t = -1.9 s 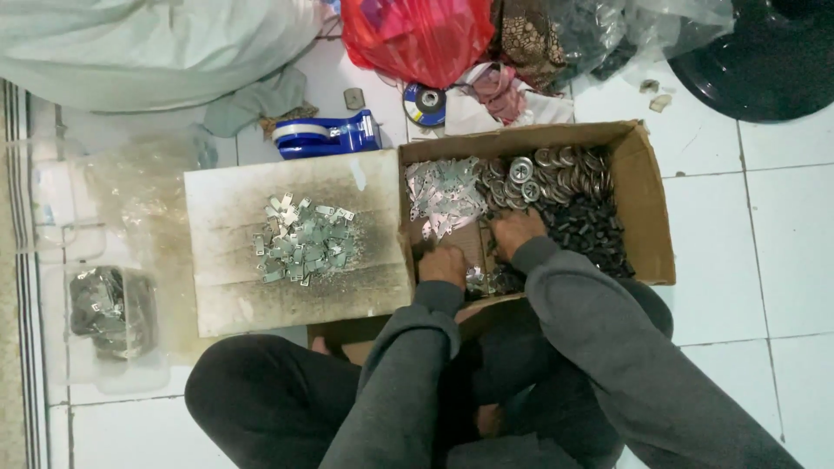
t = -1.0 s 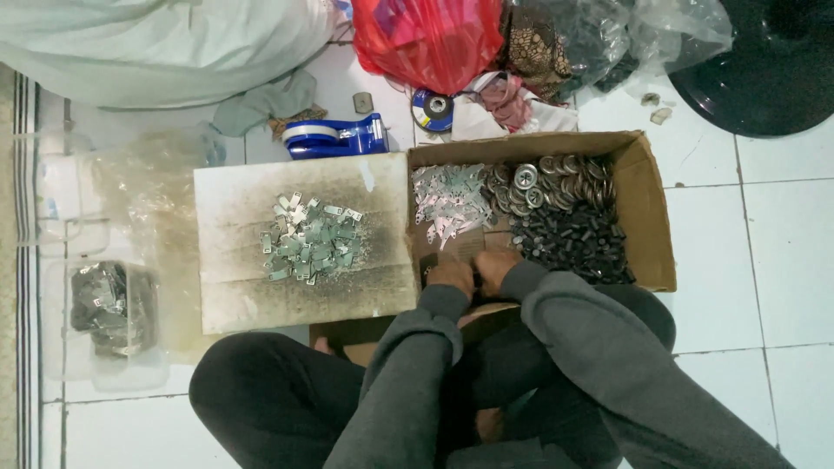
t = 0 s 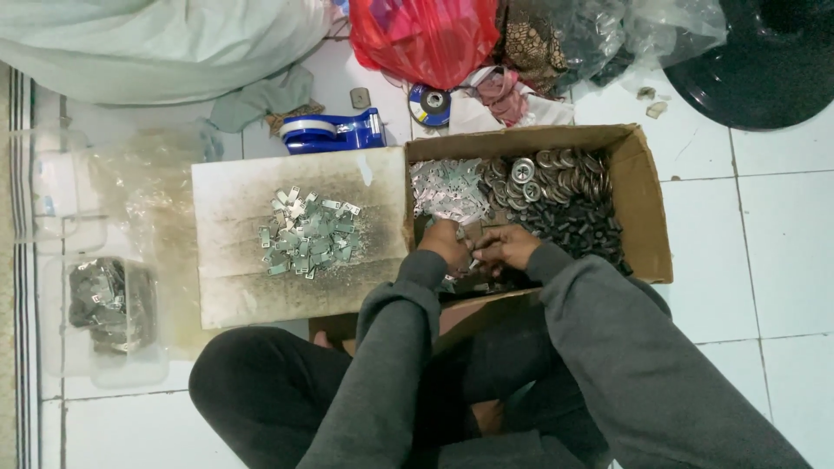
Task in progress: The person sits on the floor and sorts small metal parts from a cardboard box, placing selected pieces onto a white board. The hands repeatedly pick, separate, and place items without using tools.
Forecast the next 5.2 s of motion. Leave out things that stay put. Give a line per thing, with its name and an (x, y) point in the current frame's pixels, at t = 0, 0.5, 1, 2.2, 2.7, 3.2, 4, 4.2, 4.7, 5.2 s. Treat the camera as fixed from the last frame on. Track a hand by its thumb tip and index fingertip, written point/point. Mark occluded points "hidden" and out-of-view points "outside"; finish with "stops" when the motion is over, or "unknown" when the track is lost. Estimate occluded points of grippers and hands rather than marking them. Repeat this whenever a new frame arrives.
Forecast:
bunch of flat silver metal pieces: (473, 254) (469, 241) (466, 192) hidden hidden hidden hidden hidden hidden hidden
bunch of thin silver metal strips: hidden hidden hidden hidden hidden hidden (469, 268) (469, 259) (472, 255) (471, 238)
left hand: (472, 243)/(458, 231) (478, 229)/(464, 241) (463, 244)/(452, 236) (461, 266)/(455, 270) (467, 258)/(459, 254) (459, 269)/(450, 264) (465, 258)/(465, 261) (464, 255)/(465, 252) (466, 262)/(464, 231) (469, 239)/(463, 222)
right hand: (475, 257)/(476, 249) (472, 247)/(474, 234) (477, 192)/(479, 178) (468, 286)/(468, 280) (468, 259)/(470, 256) (472, 253)/(477, 245) (483, 233)/(481, 226) (475, 249)/(479, 242) (478, 239)/(481, 235) (477, 233)/(480, 226)

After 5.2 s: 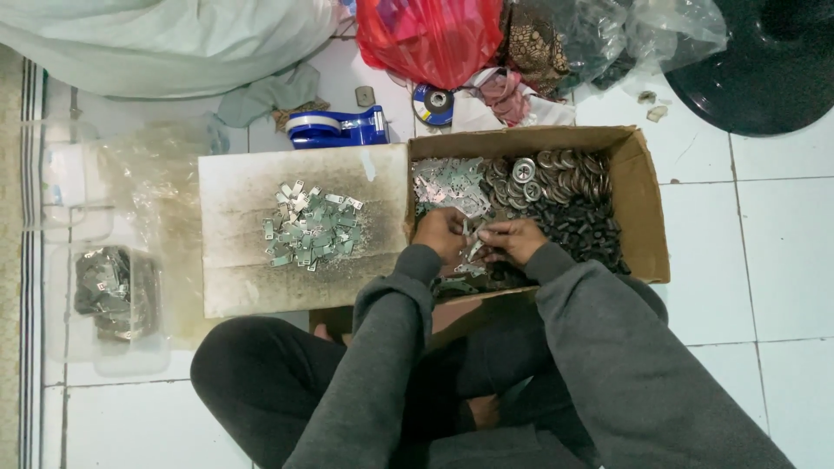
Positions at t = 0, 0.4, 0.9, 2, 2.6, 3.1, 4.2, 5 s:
left hand: (470, 240)/(465, 224) (462, 227)/(463, 215) (465, 238)/(458, 220) (451, 243)/(455, 248) (458, 255)/(453, 255) (419, 232)/(411, 218) (325, 227)/(327, 214) (337, 239)/(336, 230)
right hand: (478, 235)/(481, 228) (483, 233)/(481, 223) (486, 220)/(487, 215) (481, 248)/(490, 244) (495, 233)/(494, 241) (451, 201)/(455, 207) (405, 199)/(398, 188) (416, 219)/(419, 215)

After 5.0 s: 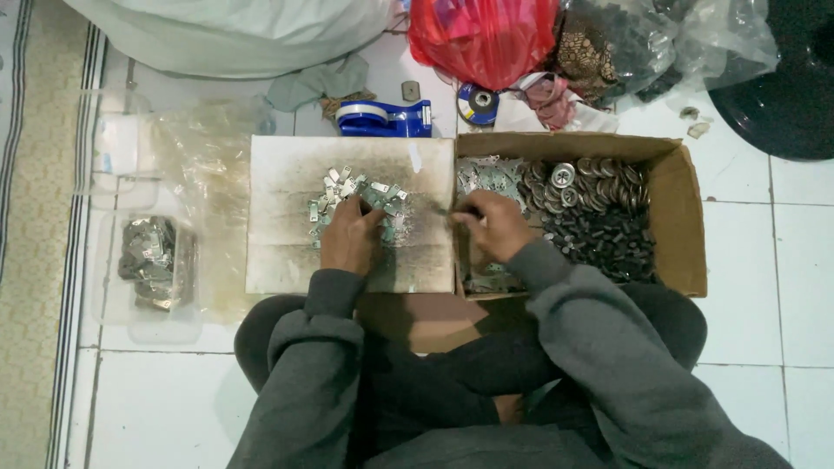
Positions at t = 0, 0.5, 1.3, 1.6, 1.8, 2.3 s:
left hand: (381, 229)/(381, 220) (492, 270)/(493, 268) (490, 276)/(487, 283) (502, 260)/(498, 256) (505, 250)/(500, 244) (504, 241)/(509, 235)
right hand: (459, 216)/(462, 212) (504, 263)/(504, 250) (506, 287)/(510, 286) (513, 267)/(511, 263) (516, 251)/(514, 250) (521, 231)/(519, 227)

